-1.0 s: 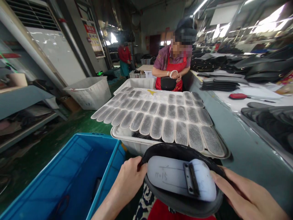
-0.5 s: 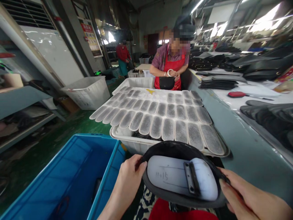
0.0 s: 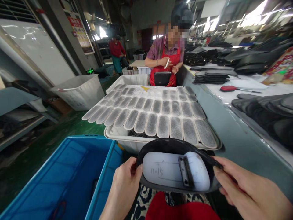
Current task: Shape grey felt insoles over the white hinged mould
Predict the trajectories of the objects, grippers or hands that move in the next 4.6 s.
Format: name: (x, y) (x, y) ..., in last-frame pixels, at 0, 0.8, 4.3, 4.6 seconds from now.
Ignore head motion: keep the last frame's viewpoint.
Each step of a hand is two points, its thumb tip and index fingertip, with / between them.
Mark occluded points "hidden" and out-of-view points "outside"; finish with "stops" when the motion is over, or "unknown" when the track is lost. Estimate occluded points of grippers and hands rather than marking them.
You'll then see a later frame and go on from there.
black fabric sleeve: (173, 147) (167, 146) (175, 148) (178, 151)
left hand: (141, 165)/(140, 172) (137, 163)/(135, 171) (136, 167)/(144, 166) (138, 168)/(144, 163)
right hand: (216, 170)/(207, 164) (201, 164)/(202, 171) unknown

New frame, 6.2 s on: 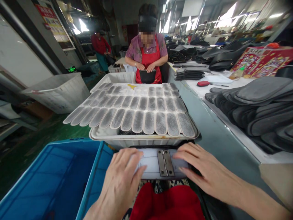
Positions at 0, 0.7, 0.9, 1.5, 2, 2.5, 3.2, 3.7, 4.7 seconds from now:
black fabric sleeve: (158, 147) (155, 148) (155, 148) (168, 148) (167, 148) (162, 148) (158, 148) stops
left hand: (141, 165)/(143, 158) (146, 177)/(151, 170) (155, 182)/(158, 179) (163, 153)/(163, 146) (157, 144)/(159, 150) (152, 147)/(151, 152) (127, 150)/(119, 163) (124, 158)/(119, 172) (122, 154)/(119, 167)
right hand: (180, 168)/(174, 162) (183, 177)/(184, 174) (193, 153)/(193, 159) (182, 153)/(191, 164) (187, 149)/(193, 167) (183, 156)/(195, 169) (186, 157)/(183, 160) (185, 156)/(184, 161) (186, 158)/(185, 162)

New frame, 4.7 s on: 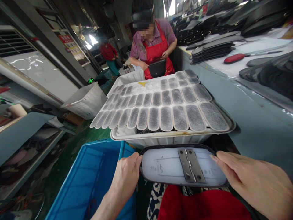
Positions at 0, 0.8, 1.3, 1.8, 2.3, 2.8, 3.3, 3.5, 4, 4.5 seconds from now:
black fabric sleeve: (179, 146) (178, 147) (180, 148) (181, 147) (181, 147) (177, 148) (177, 147) (176, 149) (178, 149) (169, 149)
left hand: (139, 154)/(138, 168) (142, 153)/(141, 163) (139, 149)/(141, 162) (145, 158)/(143, 163) (141, 164)/(144, 162) (141, 162)/(143, 162) (140, 163)/(143, 162) (146, 153)/(145, 151) (165, 163)/(162, 154) (209, 178)/(226, 182)
right hand: (221, 159)/(219, 164) (209, 151)/(210, 158) unknown

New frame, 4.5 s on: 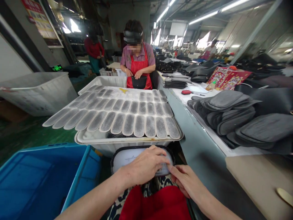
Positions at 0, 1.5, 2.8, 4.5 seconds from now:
left hand: (162, 165)/(171, 166) (163, 171)/(171, 165) (156, 183)/(156, 174) unknown
right hand: (166, 162)/(172, 179) (170, 158)/(174, 173) (172, 166)/(169, 164) unknown

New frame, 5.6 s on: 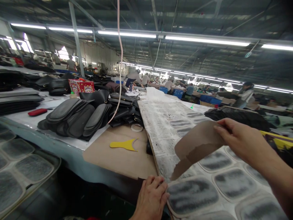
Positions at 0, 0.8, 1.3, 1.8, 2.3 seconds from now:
grey oval insole: (198, 145) (162, 160) (160, 182) (174, 178) (171, 175)
left hand: (167, 196)/(171, 189) (148, 158)/(142, 152) (151, 158)/(149, 152) (164, 154)/(168, 152) (166, 165)/(167, 166)
right hand: (213, 128)/(213, 130) (187, 168)/(171, 166) (188, 177)/(176, 159) (180, 158)/(181, 166) (180, 150)/(178, 157)

